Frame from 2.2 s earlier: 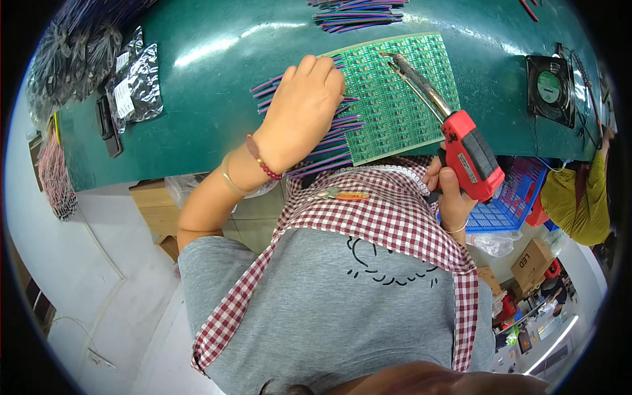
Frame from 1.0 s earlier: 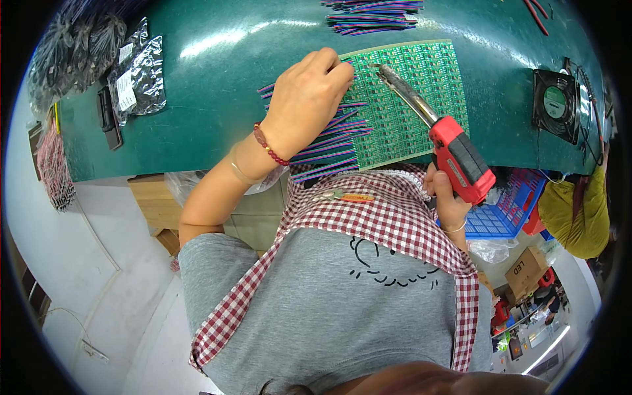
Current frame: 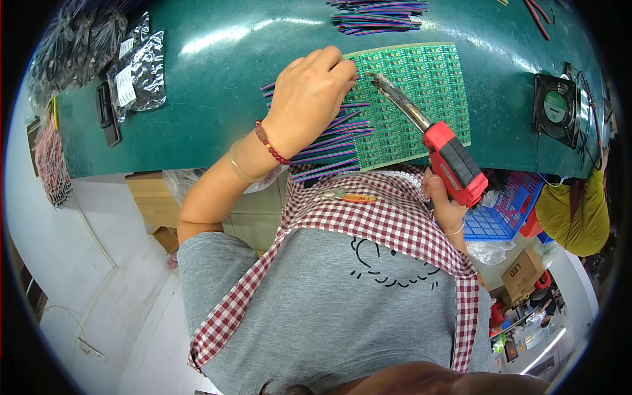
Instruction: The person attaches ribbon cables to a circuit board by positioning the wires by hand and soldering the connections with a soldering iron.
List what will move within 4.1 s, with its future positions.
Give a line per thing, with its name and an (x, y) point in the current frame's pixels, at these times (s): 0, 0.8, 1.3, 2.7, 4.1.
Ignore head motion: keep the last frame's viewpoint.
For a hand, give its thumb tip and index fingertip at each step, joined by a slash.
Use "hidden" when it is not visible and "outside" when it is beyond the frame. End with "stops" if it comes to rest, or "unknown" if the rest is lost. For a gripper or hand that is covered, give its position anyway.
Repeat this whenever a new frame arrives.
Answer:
red soldering gun: (443, 144) (440, 146) (437, 149) (504, 143) (453, 148)
short multicolored ribbon cable: (357, 78) (357, 78) (357, 79) (346, 70) hidden
short multicolored ribbon cable: hidden hidden hidden (356, 102) (360, 84)
right hand: (428, 175)/(428, 169) (426, 177)/(426, 176) (420, 180)/(423, 174) (492, 172)/(480, 145) (435, 183)/(435, 159)

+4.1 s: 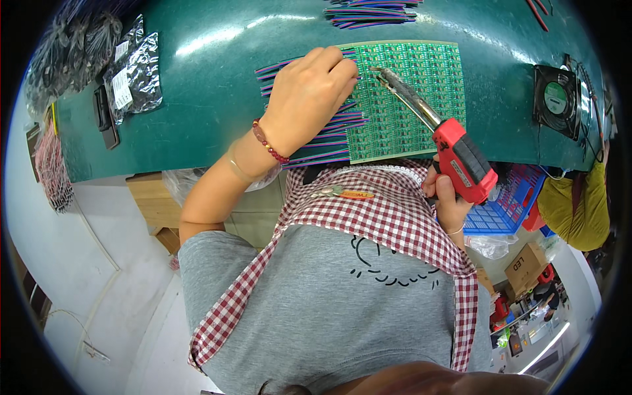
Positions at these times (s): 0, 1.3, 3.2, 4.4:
red soldering gun: (453, 141) (446, 146) (448, 150) (442, 148)
right hand: (436, 177)/(435, 153) (428, 179)/(425, 174) (426, 183)/(425, 173) (425, 181)/(428, 163)

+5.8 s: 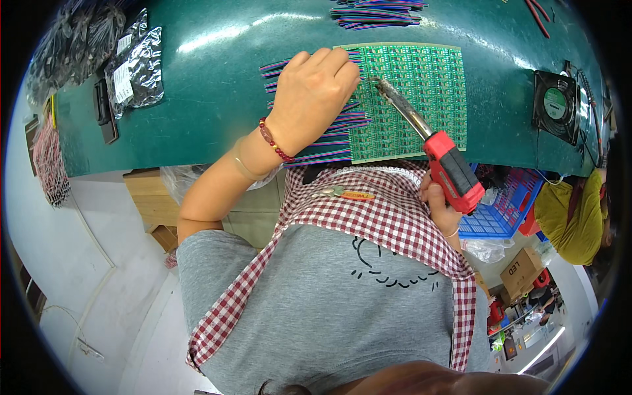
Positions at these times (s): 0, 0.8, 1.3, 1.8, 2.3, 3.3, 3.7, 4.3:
red soldering gun: (443, 153) (455, 155) (465, 156) (474, 156) (449, 151) (445, 158) stops
short multicolored ribbon cable: (359, 78) (359, 78) (345, 78) hidden hidden hidden hidden hidden
right hand: (425, 185)/(426, 167) (434, 189)/(431, 173) (444, 189)/(444, 159) (458, 186)/(446, 171) (435, 183)/(432, 159) (430, 191)/(424, 180) stops

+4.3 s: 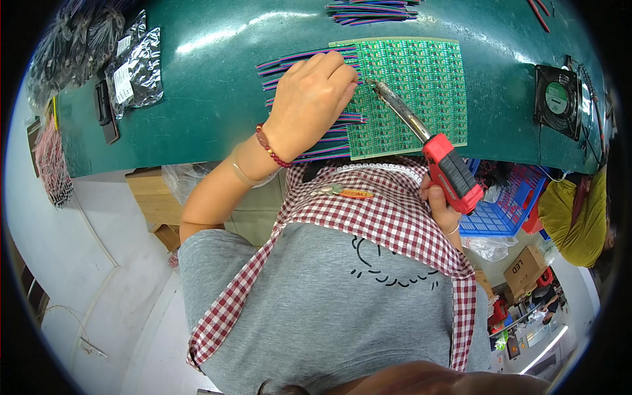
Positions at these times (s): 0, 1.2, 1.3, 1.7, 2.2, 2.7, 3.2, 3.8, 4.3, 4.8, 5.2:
red soldering gun: (442, 156) (439, 152) (444, 152) (446, 154) (570, 195) (582, 168) (492, 152) (439, 152) (442, 155) (445, 156) (440, 155)
short multicolored ribbon cable: (357, 82) (357, 81) (357, 81) (356, 81) (349, 82) (343, 84) (353, 81) stops
right hand: (426, 187)/(425, 176) (422, 183)/(422, 174) (424, 184)/(423, 175) (429, 186)/(426, 175) (555, 213)/(551, 178) (576, 159)/(572, 155) (474, 182)/(473, 154) (418, 181)/(418, 170) (424, 185)/(423, 171) (423, 185)/(422, 175) (423, 183)/(425, 170)

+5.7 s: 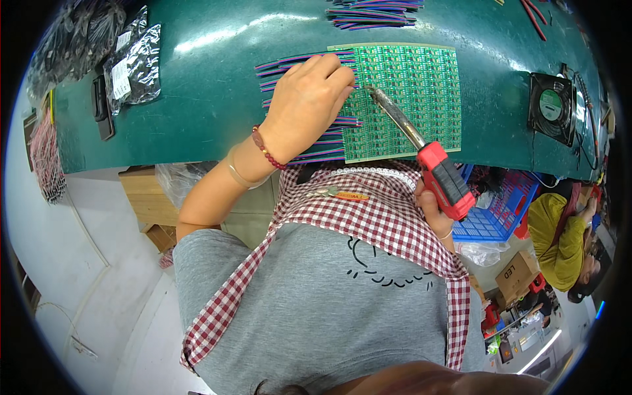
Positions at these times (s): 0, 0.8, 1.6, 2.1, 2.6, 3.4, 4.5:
red soldering gun: (436, 163) (445, 165) (438, 160) (439, 161) (443, 162) (459, 167) (436, 162)
right hand: (417, 190)/(418, 180) (418, 193)/(419, 181) (419, 190)/(421, 172) (418, 191)/(425, 165) (420, 192)/(427, 164) (439, 195)/(433, 183) (417, 194)/(415, 177)

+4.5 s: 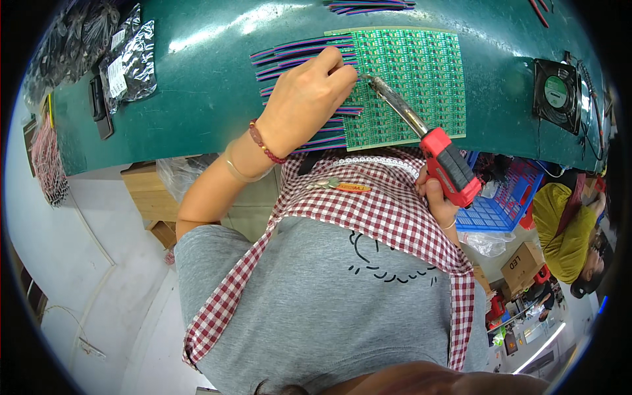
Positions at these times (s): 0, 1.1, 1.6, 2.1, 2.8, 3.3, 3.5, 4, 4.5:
red soldering gun: (440, 150) (446, 156) (442, 157) (444, 159) (453, 157) (442, 159) (448, 159) (449, 158) (455, 160)

